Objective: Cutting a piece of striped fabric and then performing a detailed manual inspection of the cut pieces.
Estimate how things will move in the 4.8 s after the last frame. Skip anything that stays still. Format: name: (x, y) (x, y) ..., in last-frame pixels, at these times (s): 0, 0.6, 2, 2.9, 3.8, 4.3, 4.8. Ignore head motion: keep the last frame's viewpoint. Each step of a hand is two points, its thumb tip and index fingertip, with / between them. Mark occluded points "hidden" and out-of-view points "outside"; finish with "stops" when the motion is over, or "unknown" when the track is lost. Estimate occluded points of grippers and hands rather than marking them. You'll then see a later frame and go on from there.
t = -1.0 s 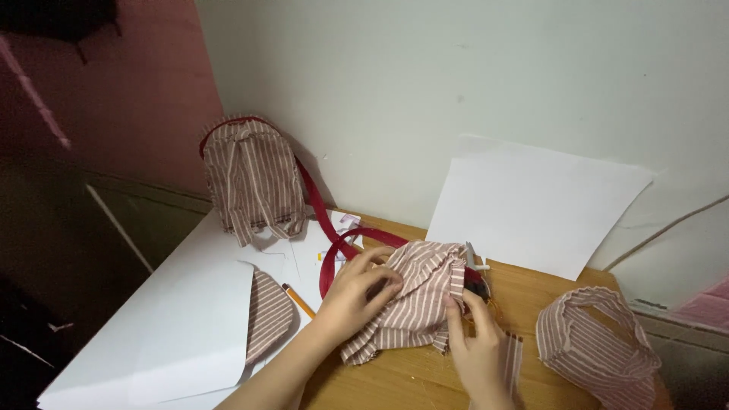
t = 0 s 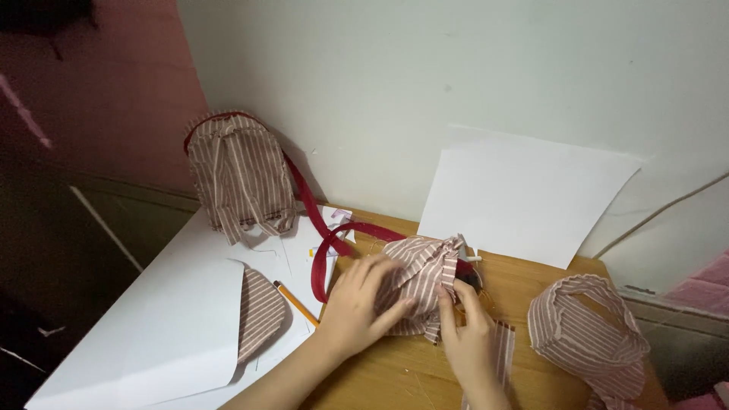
crumpled pink striped fabric piece: (419, 282) (405, 280) (414, 291) (417, 289) (412, 294) (408, 294) (406, 294)
sewing needle with thread: hidden hidden (412, 287) (418, 301) (404, 285) (398, 279) (394, 276)
left hand: (410, 301)/(403, 271) (402, 291)/(397, 276) (397, 290)/(397, 281) (408, 305)/(407, 300) (393, 286)/(394, 283) (389, 279)/(389, 278) (385, 275)/(384, 275)
right hand: (439, 298)/(443, 282) (425, 311)/(423, 295) (467, 280)/(456, 271) (476, 280)/(465, 273) (454, 289)/(450, 281) (441, 297)/(436, 288) (434, 296)/(431, 290)

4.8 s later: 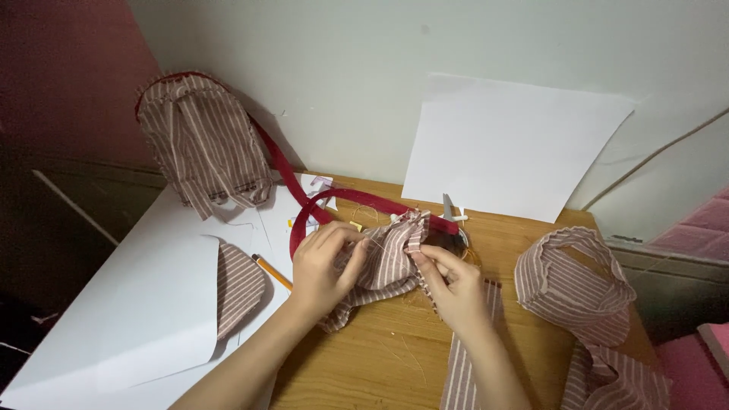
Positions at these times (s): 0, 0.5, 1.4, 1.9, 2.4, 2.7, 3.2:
crumpled pink striped fabric piece: (388, 260) (395, 256) (389, 247) (386, 247) (384, 247) (385, 244) (388, 253)
orange-handled scissors: (453, 239) (453, 239) (453, 239) (453, 239) (431, 249) (428, 245) (424, 265)
left hand: (366, 241)/(364, 242) (371, 255)/(370, 239) (409, 290)/(399, 254) (406, 288)/(395, 253) (404, 282)/(410, 263) (398, 275)/(401, 247) (376, 258)/(377, 223)
right hand: (418, 259)/(415, 253) (418, 264)/(415, 251) (426, 252)/(424, 240) (449, 256)/(458, 245) (436, 265)/(449, 245) (457, 260)/(474, 232) (513, 283)/(478, 260)

